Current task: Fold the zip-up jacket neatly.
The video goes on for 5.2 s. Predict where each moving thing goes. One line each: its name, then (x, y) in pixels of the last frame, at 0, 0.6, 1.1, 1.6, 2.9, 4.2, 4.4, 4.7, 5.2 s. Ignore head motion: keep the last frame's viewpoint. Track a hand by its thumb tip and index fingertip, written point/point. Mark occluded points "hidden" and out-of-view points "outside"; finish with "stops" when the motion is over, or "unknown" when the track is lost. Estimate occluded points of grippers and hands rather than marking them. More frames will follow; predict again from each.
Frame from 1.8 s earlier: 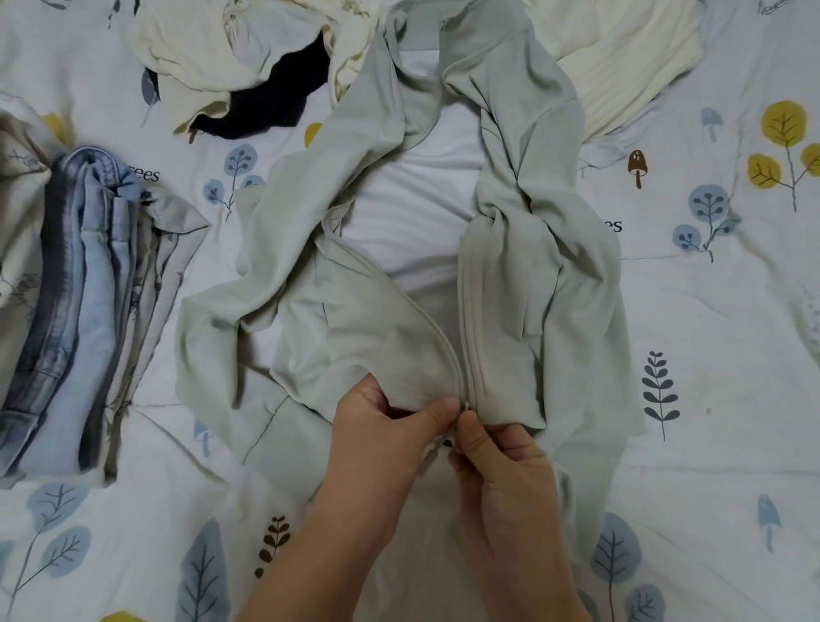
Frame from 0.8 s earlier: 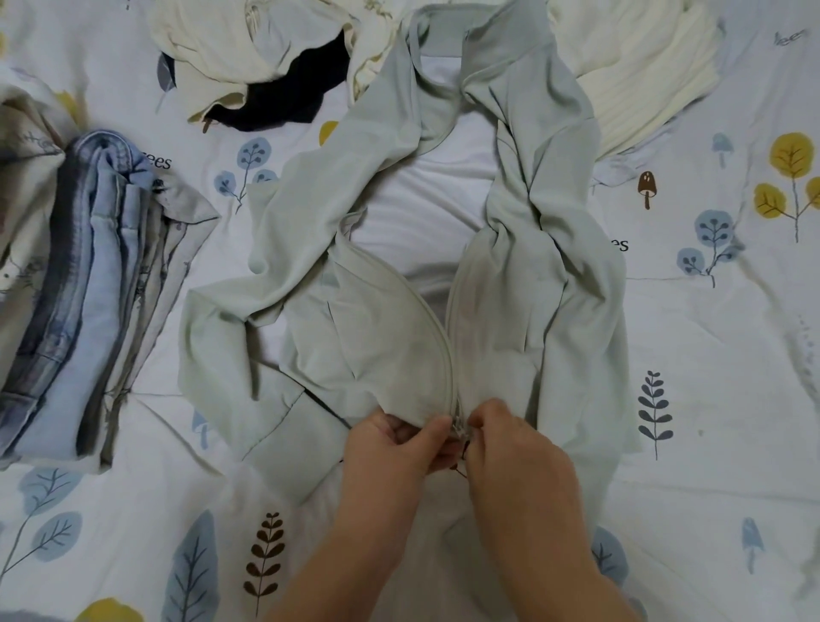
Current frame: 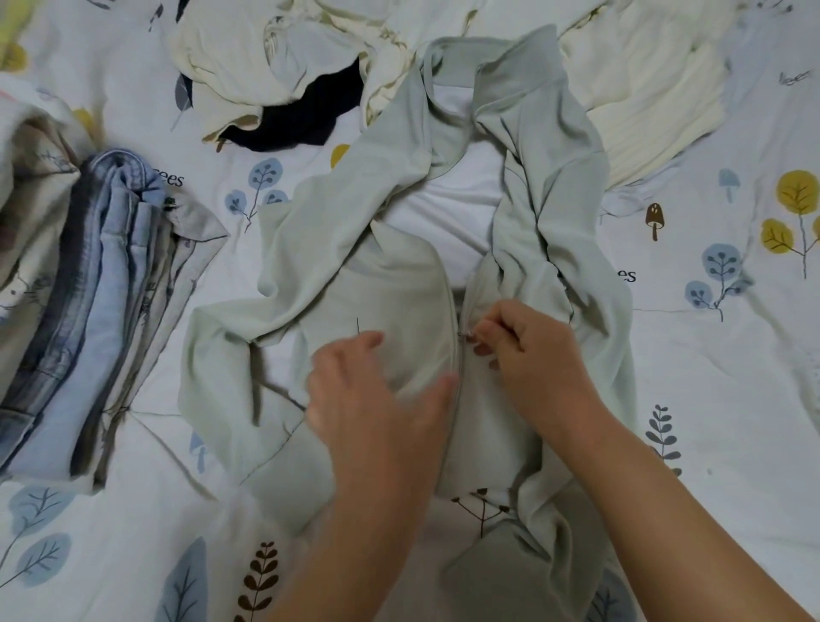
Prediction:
pale green zip-up jacket: (436, 301) (454, 298) (476, 278) (476, 257) (438, 278) (474, 247) (482, 259) (480, 266) (469, 294)
left hand: (456, 370)/(387, 331) (443, 449)/(430, 434) (494, 254)/(471, 263) (507, 146)/(483, 162) (312, 121)/(322, 151) (423, 61)/(415, 83) (412, 4)/outside (385, 234)/(328, 190) (275, 247)/(258, 210)
right hand: (477, 320)/(474, 343) (527, 183)/(523, 206) (527, 130)/(516, 155) (532, 86)/(518, 103) (601, 208)/(600, 210) (606, 46)/(620, 88) (616, 43)/(632, 19) (563, 266)/(643, 225) (727, 375)/(724, 346)

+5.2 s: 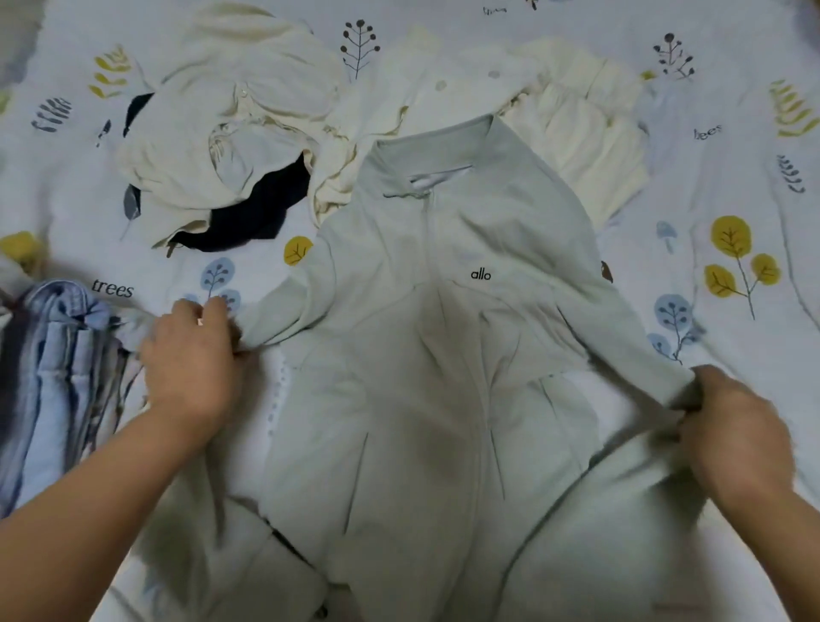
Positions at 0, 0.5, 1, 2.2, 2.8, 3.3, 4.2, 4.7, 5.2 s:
pale green zip-up jacket: (429, 378) (437, 381) (440, 392) (430, 445) (426, 416) (434, 381) (415, 398) (418, 424) (420, 435)
left hand: (228, 351)/(208, 316) (312, 546)/(274, 483) (278, 535)/(250, 522) (280, 565)/(261, 560) (364, 276)/(377, 241) (362, 169)/(361, 180) (229, 309)/(235, 286) (237, 389)/(197, 398) (278, 362)/(286, 365)
right hand: (696, 433)/(687, 402) (583, 509)/(589, 452) (649, 544)/(657, 498) (623, 576)/(622, 520) (494, 262)/(515, 212) (541, 164)/(549, 177) (413, 328)/(402, 302) (268, 472)/(287, 422) (380, 487)/(400, 444)

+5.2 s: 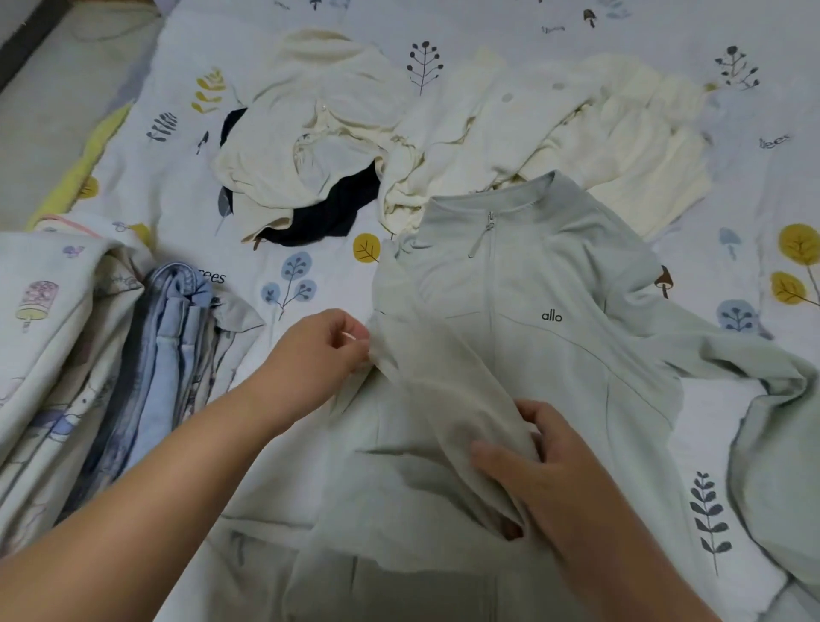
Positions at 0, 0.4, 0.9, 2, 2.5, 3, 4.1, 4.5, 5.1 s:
pale green zip-up jacket: (493, 410) (499, 405) (495, 402) (499, 411) (492, 405) (482, 405) (487, 417) (489, 410) (490, 429)
left hand: (361, 341)/(368, 343) (368, 353)/(363, 354) (347, 378)/(358, 323) (428, 430)/(413, 384) (350, 359)/(337, 349) (315, 340)/(319, 366) (360, 251)/(350, 256) (436, 398)/(434, 352) (333, 517)/(322, 520)
right hand: (461, 451)/(476, 416) (535, 459)/(540, 484) (583, 446)/(610, 432) (610, 595)/(646, 533) (537, 399)/(530, 384) (417, 264)/(420, 268) (581, 563)/(599, 538) (538, 516)/(562, 464) (661, 588)/(684, 557)

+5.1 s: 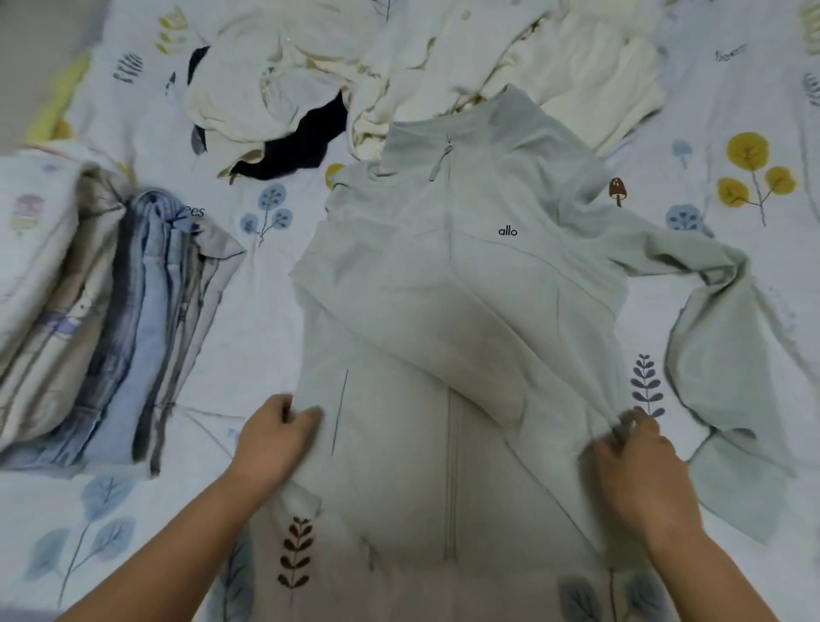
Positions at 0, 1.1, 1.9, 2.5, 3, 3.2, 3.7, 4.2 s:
pale green zip-up jacket: (455, 327) (454, 335) (455, 331) (450, 336) (484, 312) (518, 290) (458, 317) (462, 308)
left hand: (318, 407)/(309, 413) (310, 522)/(281, 512) (371, 485)/(381, 437) (526, 350)/(526, 338) (676, 316)/(690, 344) (646, 321)/(616, 328) (386, 367)/(378, 348) (417, 280)/(424, 288)
right hand: (601, 444)/(623, 423) (611, 476)/(649, 455) (516, 449)/(537, 402) (708, 366)/(784, 355) (728, 319)/(729, 328) (651, 292)/(653, 297) (629, 293)/(638, 290) (578, 195)/(578, 202)

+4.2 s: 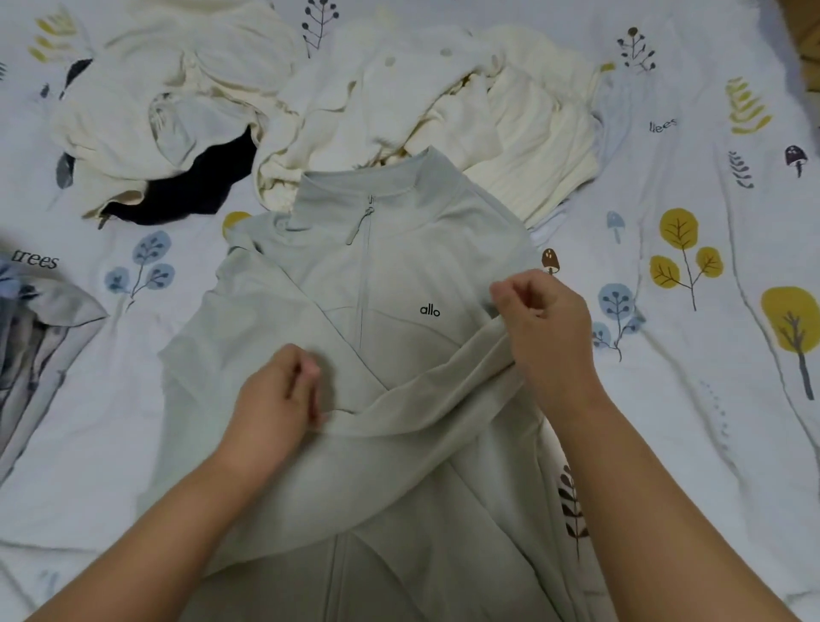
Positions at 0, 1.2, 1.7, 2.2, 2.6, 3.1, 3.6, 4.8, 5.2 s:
pale green zip-up jacket: (359, 417) (373, 401) (364, 419) (361, 433) (361, 454) (367, 459) (352, 456) (395, 302) (393, 313)
left hand: (314, 369)/(317, 385) (280, 416)/(255, 414) (203, 479)/(209, 432) (259, 537)/(265, 487) outside/(223, 569) outside/(203, 601) outside (216, 182)/(209, 188) (241, 312)/(207, 310)
right hand: (500, 284)/(498, 296) (588, 297)/(598, 265) (461, 453)/(457, 424) (373, 517)/(368, 453) outside/(487, 587) outside (540, 621)/outside (582, 231)/(584, 236) (512, 332)/(539, 335)

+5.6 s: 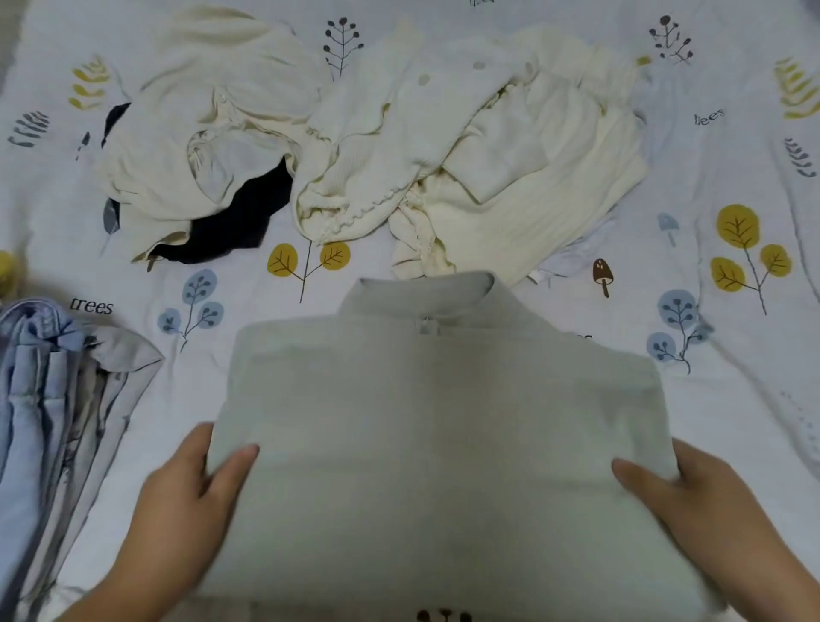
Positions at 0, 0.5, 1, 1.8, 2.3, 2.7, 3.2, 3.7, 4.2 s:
pale green zip-up jacket: (446, 455) (435, 468) (429, 449) (425, 455) (364, 471) (314, 454) (302, 445) (322, 439) (271, 519)
left hand: (253, 444)/(246, 447) (230, 363)/(233, 378) (420, 447)/(407, 389) (321, 510)/(295, 471) (219, 503)/(239, 470) (171, 450)/(213, 457) (241, 392)/(235, 393) (271, 437)/(235, 424) (215, 508)/(221, 428)
right hand: (609, 464)/(605, 461) (653, 379)/(649, 389) (449, 445)/(476, 389) (605, 504)/(612, 490) (440, 474)/(444, 447) (230, 494)/(245, 439) (367, 488)/(339, 458) (359, 434)/(417, 382) (349, 472)/(363, 397)

